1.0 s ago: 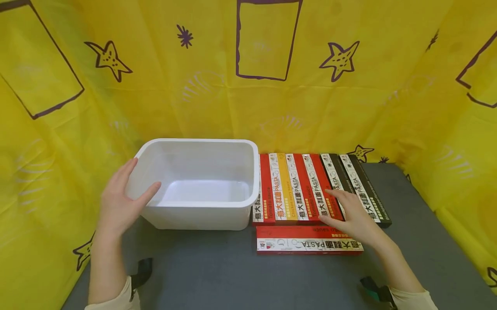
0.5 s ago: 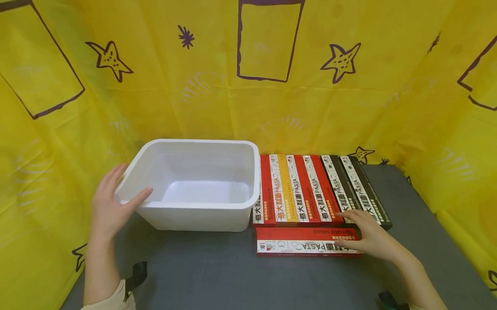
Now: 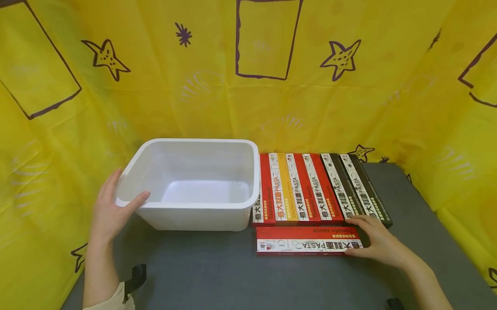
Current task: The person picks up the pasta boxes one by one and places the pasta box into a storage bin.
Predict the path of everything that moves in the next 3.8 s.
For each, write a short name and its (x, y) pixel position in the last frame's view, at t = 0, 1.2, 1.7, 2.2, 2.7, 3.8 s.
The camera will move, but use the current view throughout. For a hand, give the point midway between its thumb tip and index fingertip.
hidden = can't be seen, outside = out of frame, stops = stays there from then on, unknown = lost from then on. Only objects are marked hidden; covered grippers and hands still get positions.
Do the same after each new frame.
red pasta box: (309, 240) (310, 240) (309, 240) (307, 235) (322, 227) (263, 185)
right hand: (345, 239) (343, 244) (345, 241) (345, 235) (368, 221) (306, 179)

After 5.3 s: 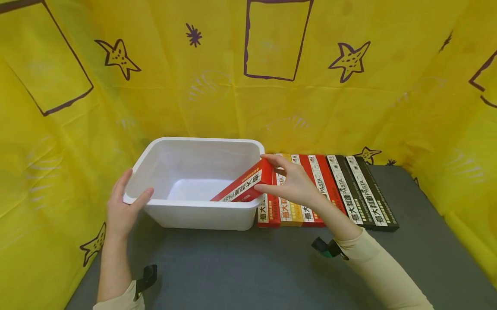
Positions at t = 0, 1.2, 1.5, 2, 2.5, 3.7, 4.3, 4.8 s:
red pasta box: (241, 188) (208, 199) stops
right hand: (257, 172) (245, 179) (257, 178) (276, 182) (300, 191) (361, 198) (373, 203) (378, 206)

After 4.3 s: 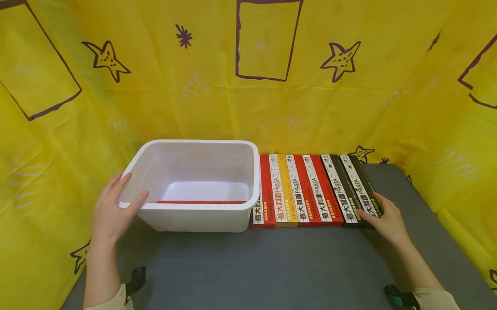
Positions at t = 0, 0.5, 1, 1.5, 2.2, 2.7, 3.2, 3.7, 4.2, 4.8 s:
black pasta box: (364, 188) (364, 188) (364, 188) (364, 188) (364, 188) (364, 188) (367, 187) (371, 184) (372, 182) (373, 181)
right hand: (367, 202) (372, 204) (376, 210) (376, 215) (375, 217) (378, 217) (382, 213) (389, 206) (387, 200) (391, 195)

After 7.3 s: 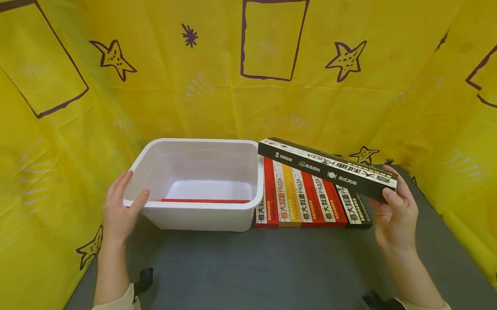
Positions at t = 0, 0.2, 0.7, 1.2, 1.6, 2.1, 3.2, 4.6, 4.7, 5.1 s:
black pasta box: (326, 169) (315, 167) (285, 169) (262, 171) (251, 171) (242, 177) (223, 179) (209, 188) stops
right hand: (383, 177) (370, 173) (336, 169) (302, 169) (281, 167) (259, 166) (251, 168) (292, 180) (297, 181) (314, 189)

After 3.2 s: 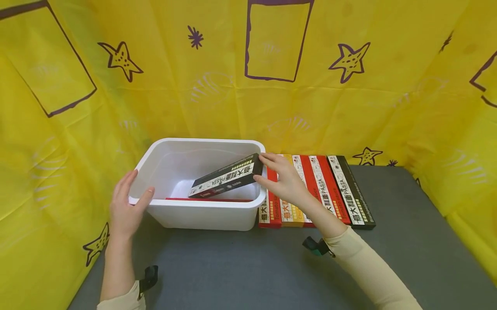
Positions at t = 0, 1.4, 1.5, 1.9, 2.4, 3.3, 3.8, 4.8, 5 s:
black pasta box: (227, 178) (213, 187) stops
right hand: (255, 167) (295, 180) (300, 181) (317, 189) (339, 193) (363, 208) (360, 211) (353, 216) (355, 216)

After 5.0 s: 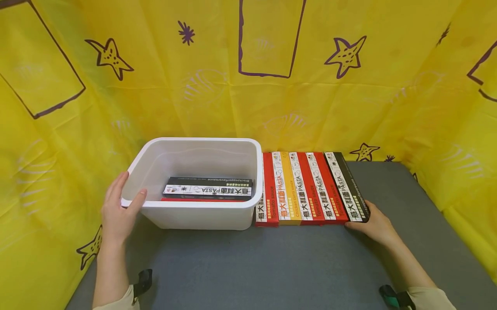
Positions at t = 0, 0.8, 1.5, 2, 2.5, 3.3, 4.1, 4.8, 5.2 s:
black pasta box: (346, 186) (350, 184) (353, 182) (356, 180) (360, 178) hidden (310, 164) (270, 177) (256, 186)
right hand: (353, 214) (361, 207) (367, 198) (370, 192) (379, 191) unknown

